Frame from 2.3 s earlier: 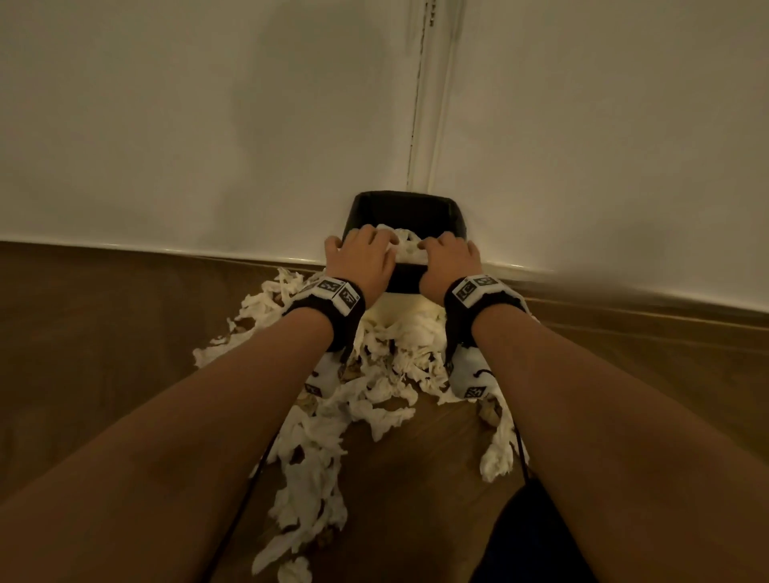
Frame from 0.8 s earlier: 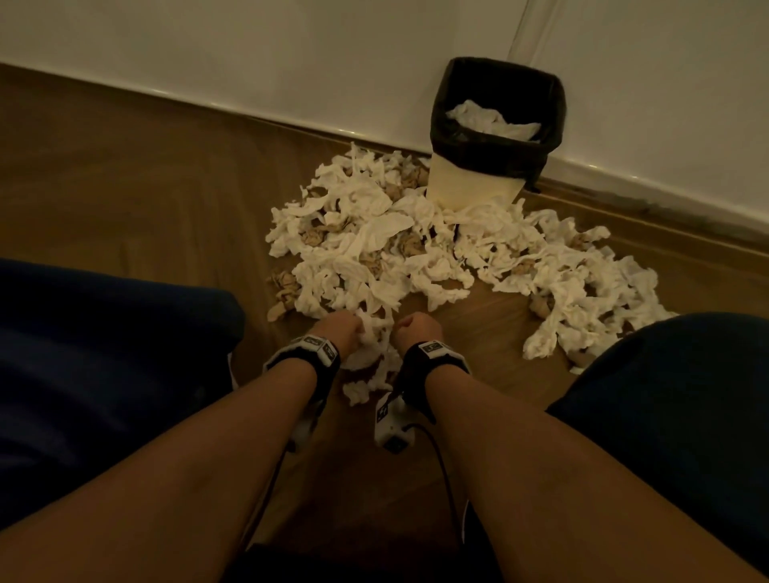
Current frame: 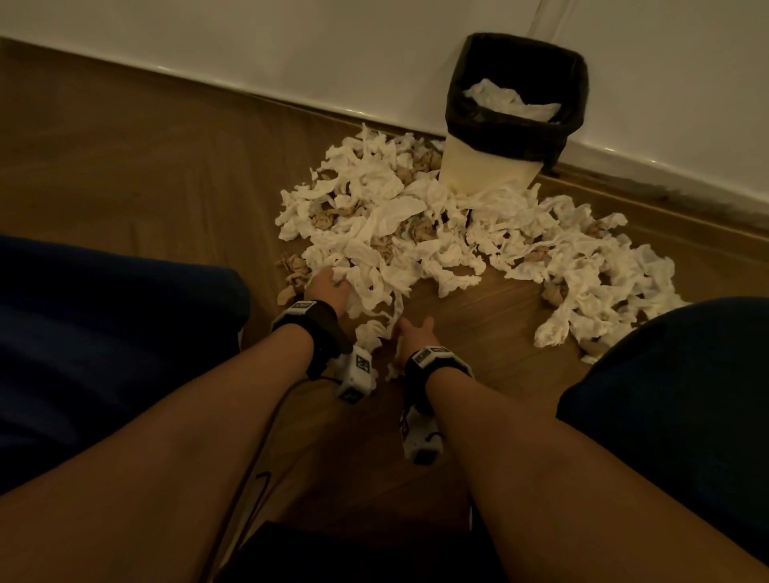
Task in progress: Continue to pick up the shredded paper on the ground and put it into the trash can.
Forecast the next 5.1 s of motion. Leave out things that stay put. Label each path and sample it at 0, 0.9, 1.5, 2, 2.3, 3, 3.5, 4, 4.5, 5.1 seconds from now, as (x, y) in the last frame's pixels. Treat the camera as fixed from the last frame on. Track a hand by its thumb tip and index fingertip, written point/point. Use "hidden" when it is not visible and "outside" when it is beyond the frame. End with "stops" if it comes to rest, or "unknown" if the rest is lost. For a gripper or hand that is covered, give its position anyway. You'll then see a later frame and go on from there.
crumpled white paper scrap: (342, 282) (351, 289) (349, 220) (384, 109) (418, 57) (514, 13) (512, 34) (512, 90) hidden hidden
small white paper scrap: hidden (396, 316) (446, 261) (601, 115) (748, 74) (632, 25) (575, 76) (547, 103) hidden hidden
left hand: (345, 278)/(337, 271) (358, 299)/(355, 293) (345, 188)/(351, 220) (384, 122)/(390, 85) (405, 19)/(442, 42) (506, 33)/outside (511, 23)/(515, 12) (505, 106)/(508, 90) (474, 116)/(486, 111) (381, 320)/(383, 303)
right hand: (392, 355)/(393, 331) (401, 321)/(403, 315) (443, 221)/(437, 243) (607, 46)/(555, 83) (744, 31)/(728, 55) (626, 18)/(626, 11) (578, 68)/(574, 70) (553, 118)/(548, 93) (566, 123)/(556, 102) (435, 251)/(420, 253)

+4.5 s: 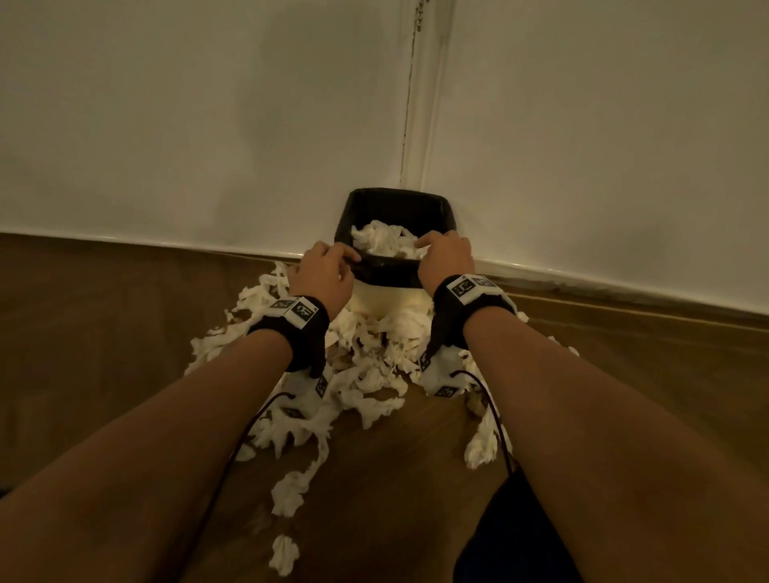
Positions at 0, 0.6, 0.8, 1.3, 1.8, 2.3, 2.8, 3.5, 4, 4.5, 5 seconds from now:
small white paper wad: (284, 555) (284, 555) (284, 555) (281, 551) (285, 527) (328, 444) (381, 427) (446, 290) (490, 209) (428, 215) (420, 237)
twisted white paper scrap: (290, 493) (290, 493) (290, 493) (284, 495) (267, 478) (248, 459) (262, 436) (309, 316) (353, 210) (364, 225) (377, 229)
left hand: (346, 265)/(357, 258) (289, 472)/(293, 449) (268, 505)/(277, 467) (264, 511)/(266, 495) (250, 509)/(245, 499) (259, 473)/(256, 456) (268, 438)/(273, 430) (323, 323)/(324, 311) (359, 217)/(369, 209) (361, 226)/(373, 220) (369, 229)/(378, 213)
right hand: (427, 260)/(417, 242) (334, 388)/(323, 390) (303, 442)/(304, 431) (279, 560)/(281, 480) (288, 534)/(282, 509) (304, 462)/(311, 450) (386, 413)/(368, 421) (410, 284)/(412, 246) (514, 139)/(474, 203) (447, 201)/(465, 203) (445, 205)/(432, 224)

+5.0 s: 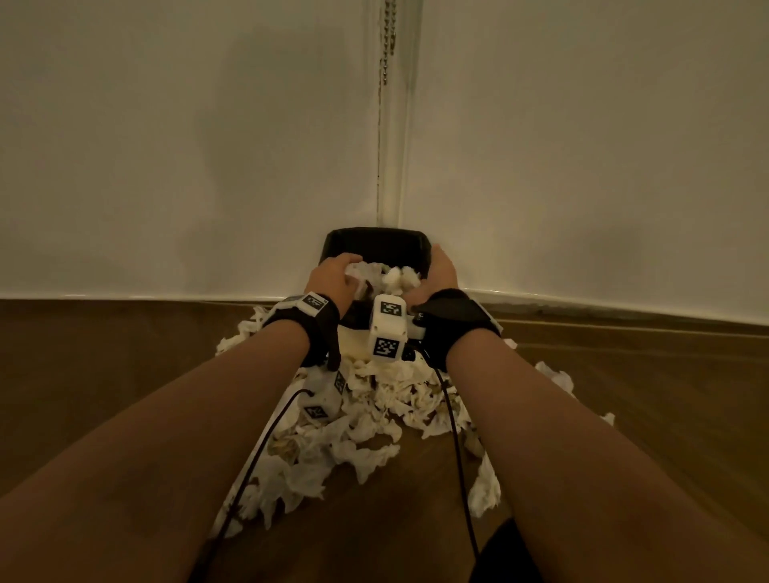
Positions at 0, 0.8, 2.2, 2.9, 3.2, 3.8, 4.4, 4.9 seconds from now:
bunch of white paper shreds: hidden hidden (278, 450) (296, 427) (327, 421) (355, 346) (428, 274) (434, 264)
left hand: (350, 275)/(358, 256) (263, 381)/(275, 374) (196, 473)/(217, 460) (220, 443)/(221, 438) (235, 437)/(230, 440) (256, 424)/(267, 378) (318, 315)/(332, 302) (339, 273)/(337, 269)
right hand: (426, 246)/(413, 262) (347, 302)/(334, 304) (286, 473)/(275, 453) (305, 432)/(295, 420) (345, 404)/(322, 395) (346, 341)/(369, 310) (443, 287)/(452, 238) (454, 259)/(428, 248)

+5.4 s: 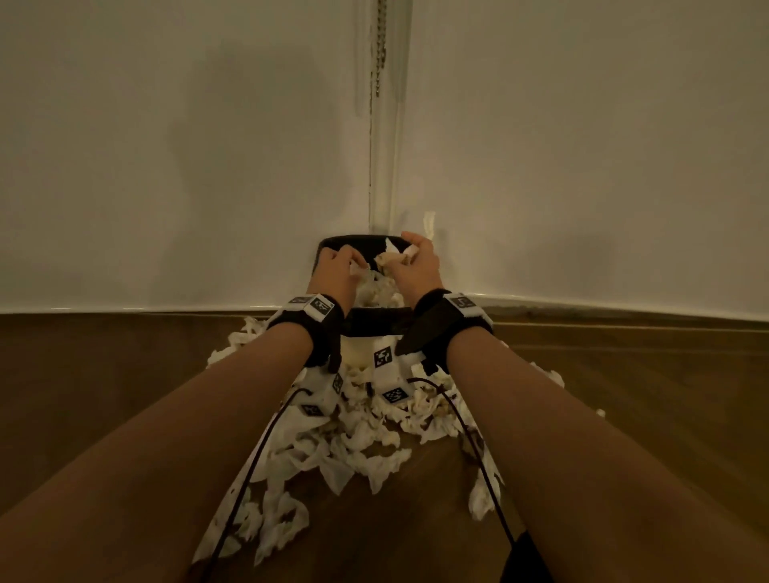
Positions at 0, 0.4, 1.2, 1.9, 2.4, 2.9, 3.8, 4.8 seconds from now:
bunch of white paper shreds: (399, 254) (375, 285) hidden hidden hidden hidden hidden hidden
crumpled brown and white paper: hidden hidden hidden hidden (173, 525) (168, 516) (163, 509) (228, 351)
white paper wad: hidden hidden hidden hidden (263, 477) (276, 482) (275, 476) (367, 340)
left hand: (348, 273)/(360, 263) (365, 291)/(360, 285) (308, 313)/(317, 301) (198, 499)/(218, 484) (189, 533)/(146, 522) (226, 537)/(175, 496) (198, 532)/(190, 505) (220, 372)/(231, 340)
right hand: (386, 259)/(402, 239) (382, 285)/(381, 290) (365, 290)/(369, 288) (267, 485)/(268, 475) (251, 555)/(255, 497) (265, 508)/(272, 524) (270, 503)/(273, 509) (366, 346)/(360, 320)

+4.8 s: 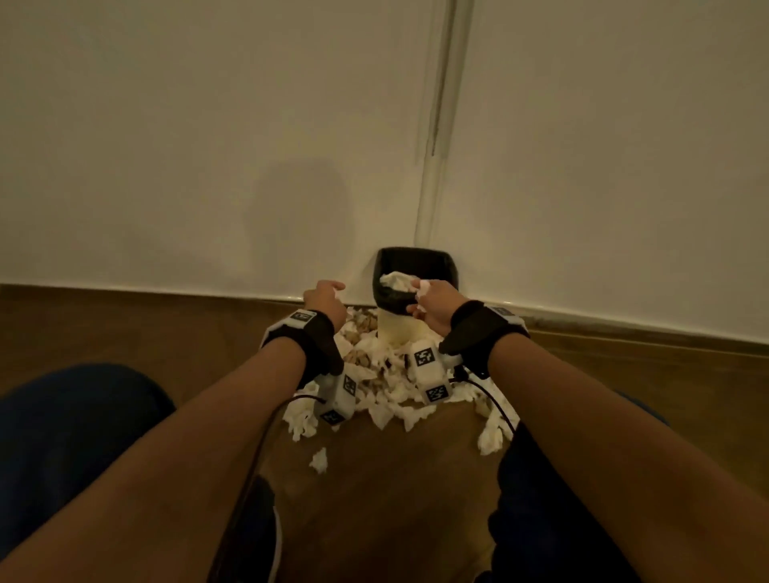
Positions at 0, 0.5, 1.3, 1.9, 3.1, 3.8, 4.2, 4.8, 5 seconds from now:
crumpled brown and white paper: (338, 295) (417, 231) (409, 258) (401, 276) (393, 277) stops
white paper wad: (421, 291) (470, 248) (441, 271) (423, 283) hidden hidden hidden hidden hidden
white paper shreds: (318, 460) (318, 460) (318, 460) (318, 460) (318, 460) (318, 460) (308, 458) (309, 446) (313, 425)
left hand: (336, 302)/(340, 289) (410, 231)/(423, 225) (404, 254)/(412, 249) (412, 286)/(404, 278) (305, 361)/(311, 360) (274, 429)/(277, 415) (270, 440)/(266, 438) (272, 441)/(266, 439) (274, 437)/(269, 427)
right hand: (421, 291)/(416, 282) (466, 251)/(460, 243) (437, 273)/(441, 262) (420, 295)/(423, 290) (344, 364)/(343, 359) (329, 463)/(295, 437) (312, 454)/(296, 439) (310, 438)/(307, 433) (311, 422)/(312, 425)

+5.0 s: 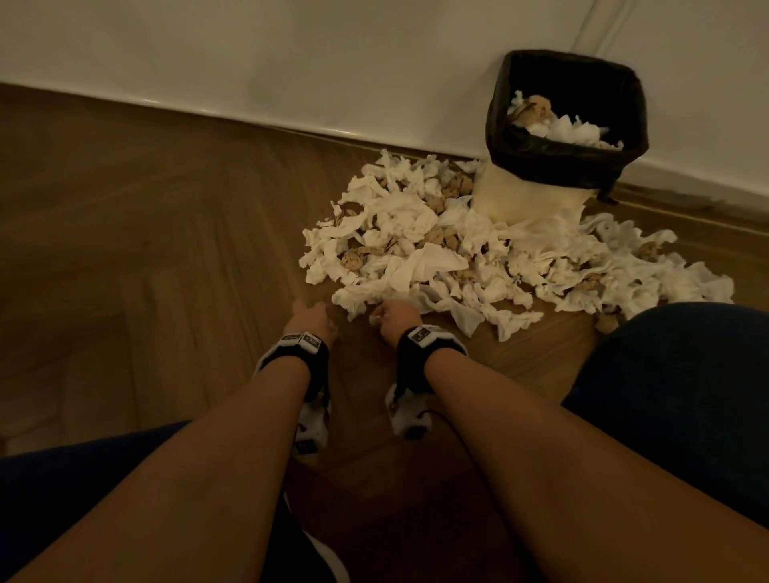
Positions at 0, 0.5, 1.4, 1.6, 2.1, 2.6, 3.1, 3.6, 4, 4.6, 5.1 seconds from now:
white paper shreds: (377, 315) (445, 262) (626, 100) (626, 95) (569, 126) stops
crumpled brown paper scrap: (353, 258) (353, 258) (353, 258) (353, 258) (353, 258) (353, 258) (353, 258) (353, 258) (353, 258) (358, 244) (373, 230)
left hand: (331, 326)/(324, 312) (362, 268)/(367, 267) (568, 106)/(567, 81) (595, 93)/(591, 75) (552, 75)/(550, 66) (394, 191)/(414, 189) (328, 278)/(338, 273) (360, 304)/(351, 280) (342, 282)/(351, 250) (357, 278)/(363, 255) (366, 246)/(379, 226)
right hand: (378, 318)/(378, 319) (460, 243)/(440, 241) (651, 93)/(653, 80) (644, 76)/(648, 79) (659, 76)/(634, 88) (546, 121)/(525, 138) (418, 252)/(428, 239) (407, 281)/(411, 264) (436, 257)/(425, 257) (439, 254)/(447, 262) (447, 235)/(444, 249)

